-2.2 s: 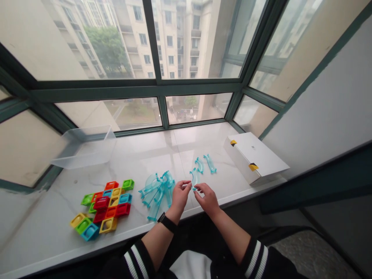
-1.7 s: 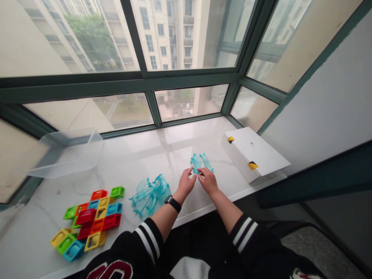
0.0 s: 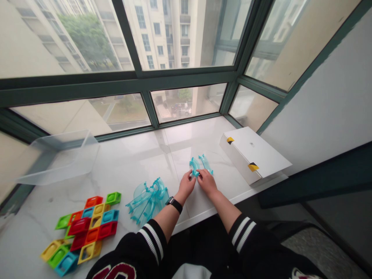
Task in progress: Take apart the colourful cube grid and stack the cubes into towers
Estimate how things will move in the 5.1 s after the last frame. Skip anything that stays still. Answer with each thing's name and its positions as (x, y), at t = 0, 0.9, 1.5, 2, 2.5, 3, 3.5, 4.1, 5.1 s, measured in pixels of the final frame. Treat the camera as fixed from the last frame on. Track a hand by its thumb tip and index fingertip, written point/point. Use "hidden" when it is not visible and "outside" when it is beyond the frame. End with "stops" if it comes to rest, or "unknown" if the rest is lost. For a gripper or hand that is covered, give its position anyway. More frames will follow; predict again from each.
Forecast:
straight translucent teal track: hidden hidden hidden hidden (166, 205) (166, 205) (170, 208) (172, 211) (180, 200)
left hand: (196, 178)/(192, 170) (195, 178)/(192, 171) (195, 179)/(191, 170) (195, 181)/(190, 171) (151, 206)/(151, 196) (136, 245)/(138, 232) (165, 236)/(171, 220) (163, 227)/(173, 214) (170, 228)/(174, 214)
right hand: (200, 177)/(196, 171) (200, 176)/(196, 171) (196, 181)/(200, 171) (195, 183)/(197, 173) (201, 195)/(200, 186) (175, 218)/(170, 212) (178, 218)/(172, 220) (184, 221)/(179, 224) (189, 214)/(187, 212)

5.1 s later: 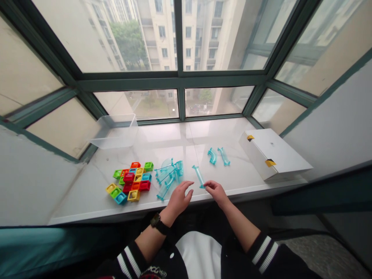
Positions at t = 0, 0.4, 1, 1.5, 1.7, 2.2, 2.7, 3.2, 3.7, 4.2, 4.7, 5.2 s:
straight translucent teal track: (199, 177) (200, 170) (200, 161) (200, 161) (199, 159) stops
left hand: (192, 191)/(195, 183) (199, 191)/(200, 181) (203, 177)/(199, 169) (205, 176)/(199, 169) (205, 173)/(198, 167) (203, 172)/(197, 166) (203, 172)/(196, 165) (202, 172)/(195, 165) (201, 173)/(195, 165) (201, 173)/(195, 165) (201, 172)/(195, 165) (202, 179)/(197, 168)
right hand: (206, 188)/(204, 186) (207, 182)/(203, 181) (205, 171)/(202, 167) (206, 174)/(203, 168) (206, 173)/(202, 167) (205, 172)/(202, 168) (205, 172)/(201, 166) (205, 172)/(201, 165) (205, 172)/(201, 165) stops

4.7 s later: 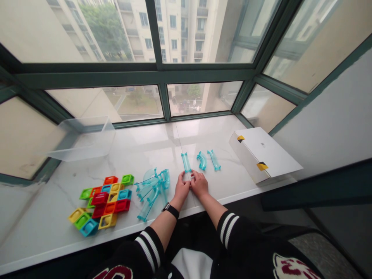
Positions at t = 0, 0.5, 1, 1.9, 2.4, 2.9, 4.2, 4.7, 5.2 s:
straight translucent teal track: hidden (165, 198) (165, 198) (165, 198) (165, 198) (165, 198) (169, 202) (178, 200) (177, 199)
left hand: (190, 181)/(184, 172) (191, 191)/(185, 178) (127, 231)/(129, 219) (136, 229)/(138, 219) (137, 229)/(140, 220) (140, 222)/(141, 213) (159, 213)/(161, 199) stops
right hand: (195, 180)/(191, 173) (195, 179)/(191, 176) (212, 182)/(209, 177) (220, 175)/(217, 170) (219, 176)/(217, 169) (205, 195)/(199, 190) (180, 203)/(176, 200) (192, 201)/(191, 197) (189, 203)/(190, 199)

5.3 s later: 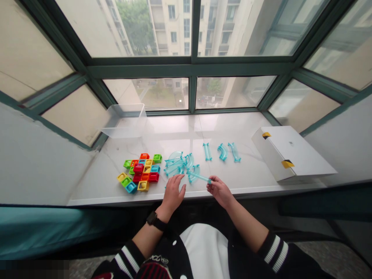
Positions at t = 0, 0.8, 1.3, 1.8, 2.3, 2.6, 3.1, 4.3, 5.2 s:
straight translucent teal track: (199, 177) (202, 175) (203, 163) (208, 150) stops
curved translucent teal track: (195, 172) (195, 172) (195, 172) (195, 172) (195, 172) (195, 172) (195, 172) (195, 172) (203, 176)
left hand: (183, 184)/(186, 176) (202, 188)/(203, 185) (205, 177)/(208, 174) (207, 164)/(208, 158) (208, 163)/(208, 157) (208, 163)/(208, 157) (208, 163)/(207, 157) (176, 177)/(175, 174) (185, 197)/(185, 193)
right hand: (210, 182)/(211, 180) (207, 189)/(206, 187) (210, 174)/(207, 174) (213, 159)/(210, 158) (213, 158)/(209, 156) (212, 158)/(209, 157) (213, 158)/(209, 157) (217, 181)/(213, 178) (204, 185)/(203, 180)

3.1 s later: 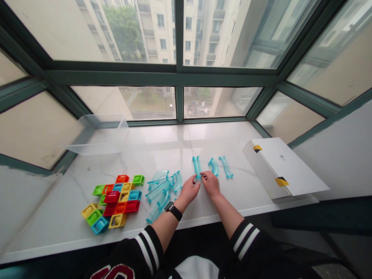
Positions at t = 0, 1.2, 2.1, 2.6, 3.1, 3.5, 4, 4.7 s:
curved translucent teal track: (182, 202) (182, 202) (193, 204) (201, 202) (200, 200) (209, 181) (217, 168) (215, 167)
left hand: (199, 183)/(197, 175) (159, 209)/(160, 201) (171, 236)/(171, 225) (195, 221)/(194, 209) (200, 214)/(197, 201) (205, 199)/(205, 187) (217, 181)/(214, 169) (216, 180)/(213, 169)
right hand: (204, 176)/(199, 175) (209, 204)/(205, 200) (194, 210)/(194, 204) (205, 209)/(202, 208) (206, 207)/(203, 206) (213, 193)/(210, 191) (221, 175)/(219, 173) (219, 175)/(217, 173)

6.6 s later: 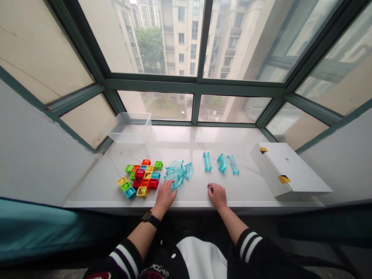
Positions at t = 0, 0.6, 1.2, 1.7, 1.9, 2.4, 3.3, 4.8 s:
curved translucent teal track: (178, 181) (179, 182) (179, 181) (180, 181) (180, 182) (179, 185) (198, 190) (212, 184)
left hand: (175, 190)/(175, 182) (176, 190)/(178, 181) (176, 190)/(177, 182) (179, 189)/(176, 181) (178, 187)/(175, 181) (176, 188)/(175, 180) (198, 199)/(197, 191) (198, 195)/(202, 189)
right hand: (211, 189)/(208, 187) (211, 189)/(208, 188) (211, 189)/(209, 189) (211, 189)/(209, 189) (211, 189)/(209, 188) (211, 189)/(209, 189) (203, 198)/(200, 191) (219, 194)/(217, 190)

